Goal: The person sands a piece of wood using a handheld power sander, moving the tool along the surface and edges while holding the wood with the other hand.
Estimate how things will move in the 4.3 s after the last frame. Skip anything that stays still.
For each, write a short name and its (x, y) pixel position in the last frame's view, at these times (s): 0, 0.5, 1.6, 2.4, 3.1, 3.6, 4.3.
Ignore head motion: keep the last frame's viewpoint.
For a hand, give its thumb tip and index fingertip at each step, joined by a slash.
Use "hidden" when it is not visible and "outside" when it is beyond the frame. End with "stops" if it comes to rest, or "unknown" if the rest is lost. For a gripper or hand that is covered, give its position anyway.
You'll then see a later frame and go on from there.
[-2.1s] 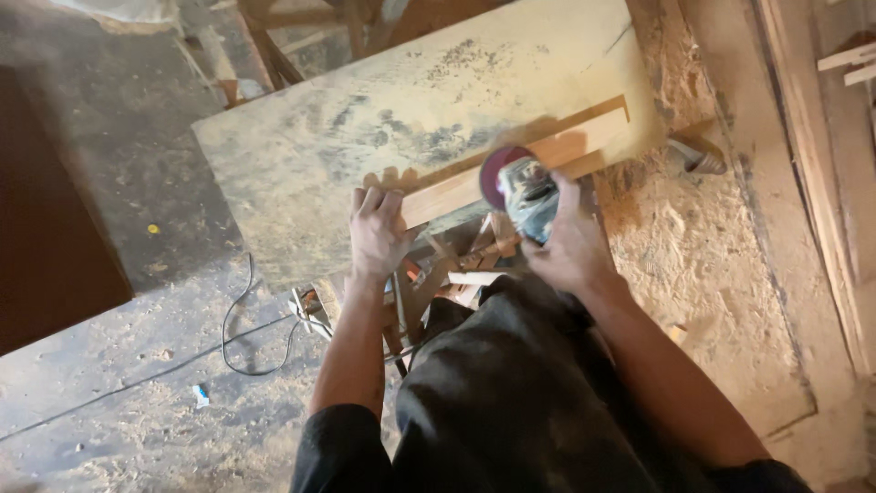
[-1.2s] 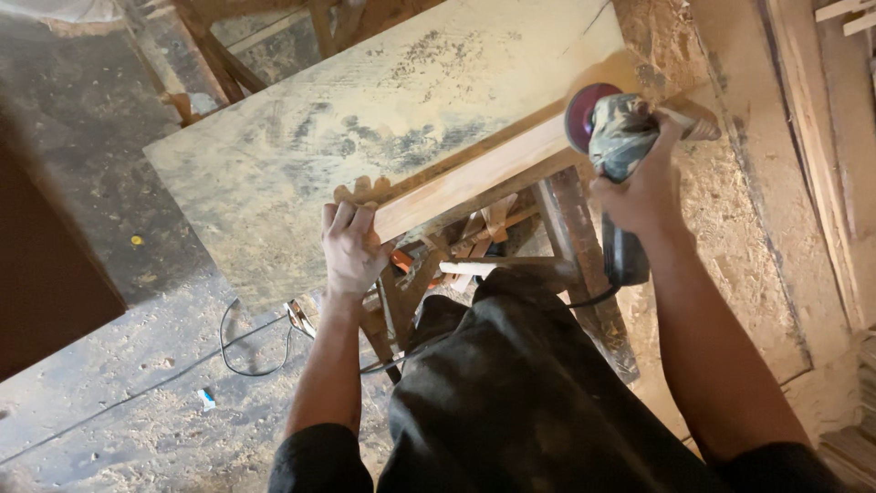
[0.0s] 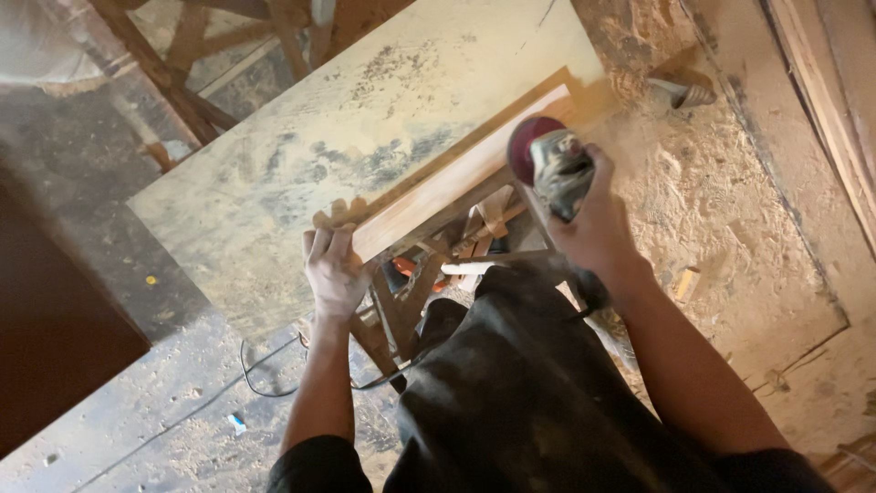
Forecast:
handheld power sander with maroon disc: (560, 174) (601, 127) (597, 124) (427, 214) (609, 109) (678, 146) (779, 295)
left hand: (377, 253)/(351, 225) (371, 254)/(351, 225) (382, 250)/(351, 226) (365, 255)/(351, 226) (373, 256)/(351, 228) (465, 347)/(453, 332) outside
right hand: (552, 221)/(594, 145) (583, 162)/(639, 94) (576, 158)/(631, 95) (454, 256)/(448, 173) (580, 147)/(651, 76) (660, 156)/(756, 121) (710, 227)/(749, 184)

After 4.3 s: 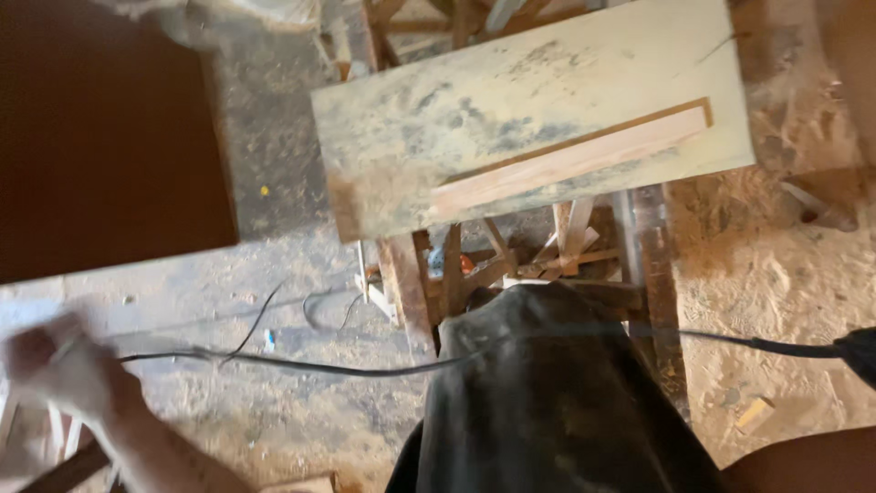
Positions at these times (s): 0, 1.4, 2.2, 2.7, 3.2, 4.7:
handheld power sander with maroon disc: (862, 353) (873, 333) (809, 204) (582, 169) (670, 156) (681, 143)
long pale wooden slat: (571, 160) (527, 142) (538, 160) (535, 158) (547, 154) (552, 151)
left hand: (64, 316)/(47, 312) (550, 166)/(499, 178) (511, 187)/(498, 164) (479, 205)/(464, 173) (473, 208)/(465, 175) (475, 204)/(461, 181)
right hand: (801, 261)/(852, 244) outside (761, 221)/(791, 194) (571, 218)/(613, 145) (660, 198)/(713, 139) (668, 187)/(718, 129)

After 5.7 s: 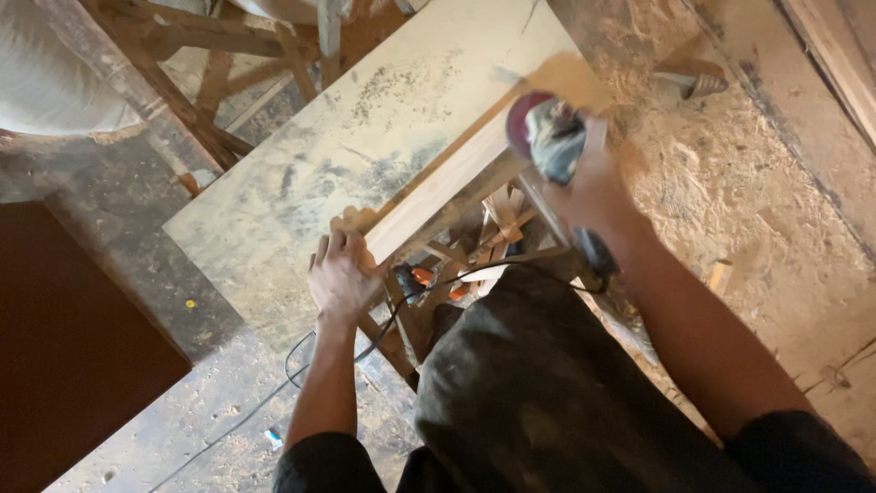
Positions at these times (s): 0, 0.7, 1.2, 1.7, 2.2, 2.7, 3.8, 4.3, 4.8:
handheld power sander with maroon disc: (554, 141) (537, 140) (500, 153) (519, 168) (625, 122) (643, 167) (643, 197) (647, 200) (567, 171)
long pale wooden slat: (438, 188) (432, 192) (429, 193) (435, 192) (451, 185) (460, 193) (461, 198) (466, 194) (449, 176)
left hand: (387, 259)/(360, 247) (389, 260)/(360, 248) (392, 258)/(360, 250) (392, 255)/(360, 240) (384, 250)/(365, 241) (411, 260)/(374, 236) (398, 255)/(372, 238) (398, 245)/(386, 249) (401, 237)/(368, 225)
right hand: (542, 186)/(589, 125) (538, 185)/(574, 114) (495, 180)/(530, 107) (516, 201)/(541, 140) (599, 146)/(663, 76) (616, 186)/(680, 135) (613, 212)/(682, 158) (619, 223)/(678, 163) (553, 216)/(587, 142)

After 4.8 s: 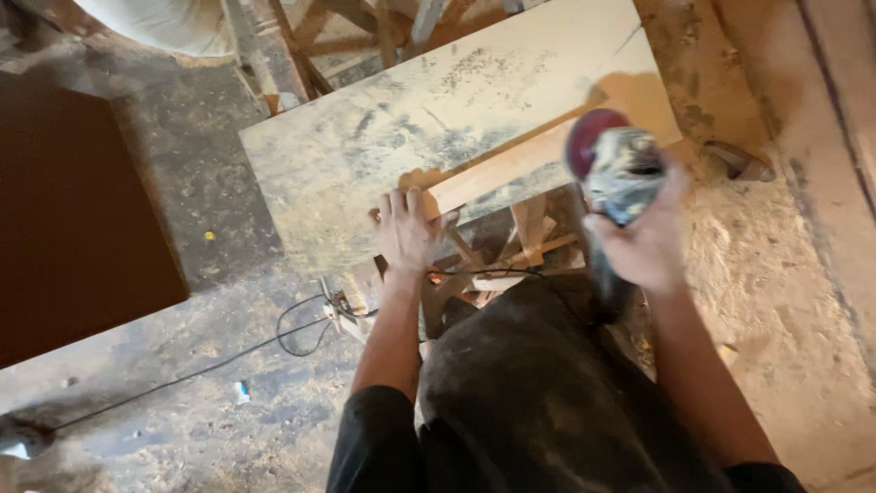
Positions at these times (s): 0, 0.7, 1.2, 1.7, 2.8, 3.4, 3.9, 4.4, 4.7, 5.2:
handheld power sander with maroon disc: (623, 178) (566, 173) (634, 152) (522, 183) (627, 150) (524, 171) (559, 157) (641, 121) (577, 138) (535, 152)
long pale wooden slat: (504, 167) (502, 168) (506, 168) (487, 175) (505, 172) (505, 164) (496, 170) stops
left hand: (442, 212)/(416, 192) (444, 215)/(423, 191) (438, 213)/(417, 199) (440, 210)/(419, 175) (432, 215)/(417, 174) (426, 218)/(404, 191) (416, 230)/(397, 203) (415, 224)/(400, 203) (415, 220)/(396, 201) (401, 231)/(389, 202)
right hand: (598, 219)/(649, 153) (563, 213)/(593, 146) (619, 181)/(666, 118) (516, 219)/(547, 162) (607, 181)/(665, 128) (524, 214)/(559, 146) (562, 204)/(596, 135) (623, 151)/(671, 89) (563, 170)/(609, 107) (528, 193)/(570, 119)

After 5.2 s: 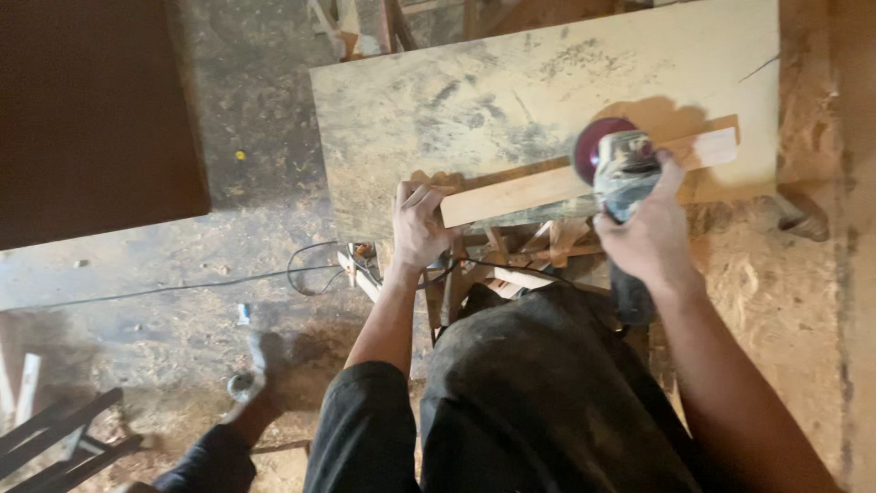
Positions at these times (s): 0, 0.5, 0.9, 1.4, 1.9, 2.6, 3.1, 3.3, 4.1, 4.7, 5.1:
handheld power sander with maroon disc: (626, 177) (557, 193) (543, 198) (724, 157) (612, 178) (574, 220) (731, 172) (787, 178) (791, 311) (767, 290) (664, 206)
long pale wooden slat: (575, 182) (587, 176) (585, 172) (567, 170) (567, 177) (583, 173) (576, 174) (574, 172) (562, 157) (580, 156) (581, 159)
left hand: (456, 222)/(452, 190) (457, 225)/(453, 191) (458, 226)/(453, 191) (459, 226)/(445, 192) (462, 231)/(449, 197) (453, 237)/(452, 201) (462, 233)/(449, 199) (464, 232)/(447, 201) (535, 190)/(551, 149) (526, 196)/(511, 161) (506, 206)/(491, 170)
right hand: (606, 218)/(676, 151) (551, 246)/(607, 179) (539, 246)/(580, 163) (694, 195)/(781, 125) (595, 227)/(662, 165) (562, 276)/(606, 198) (698, 215)/(775, 160) (746, 191)/(854, 158) (763, 310)/(835, 306) (735, 298)/(817, 279) (633, 243)/(675, 196)

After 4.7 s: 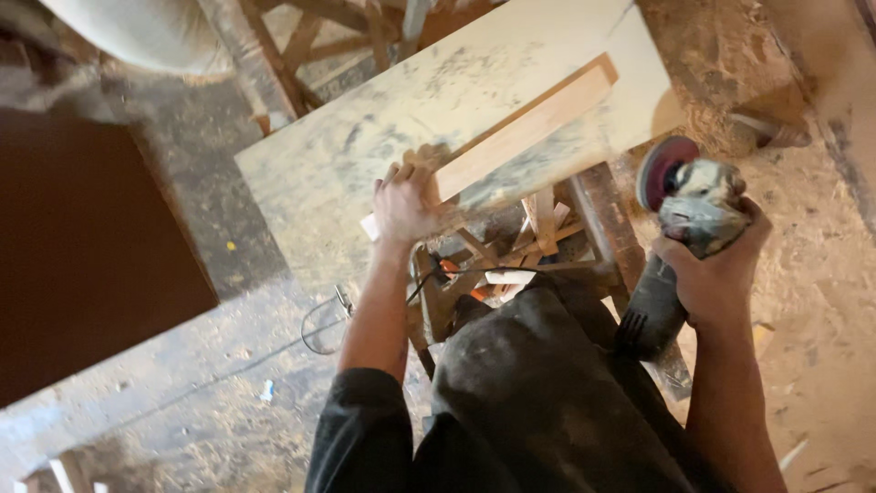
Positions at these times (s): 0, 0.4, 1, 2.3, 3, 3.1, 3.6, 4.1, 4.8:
handheld power sander with maroon disc: (693, 227) (551, 179) (573, 151) (538, 141) (595, 89) (559, 116) (577, 129) (575, 109) (668, 81)
long pale wooden slat: (490, 153) (488, 156) (478, 164) (477, 168) (488, 151) (484, 152) (480, 156) (484, 147) (494, 149)
left hand: (453, 204)/(430, 177) (437, 218)/(412, 190) (419, 224)/(404, 205) (427, 219)/(408, 202) (426, 220)/(407, 200) (427, 220)/(407, 202) (427, 219)/(405, 197) (432, 216)/(406, 201) (441, 220)/(413, 202)
right hand: (665, 244)/(736, 204) (545, 220)/(548, 169) (568, 193)/(606, 120) (539, 195)/(569, 116) (587, 139)/(640, 73) (563, 167)/(610, 94) (566, 179)/(600, 97) (566, 159)/(620, 79) (641, 106)/(711, 44)

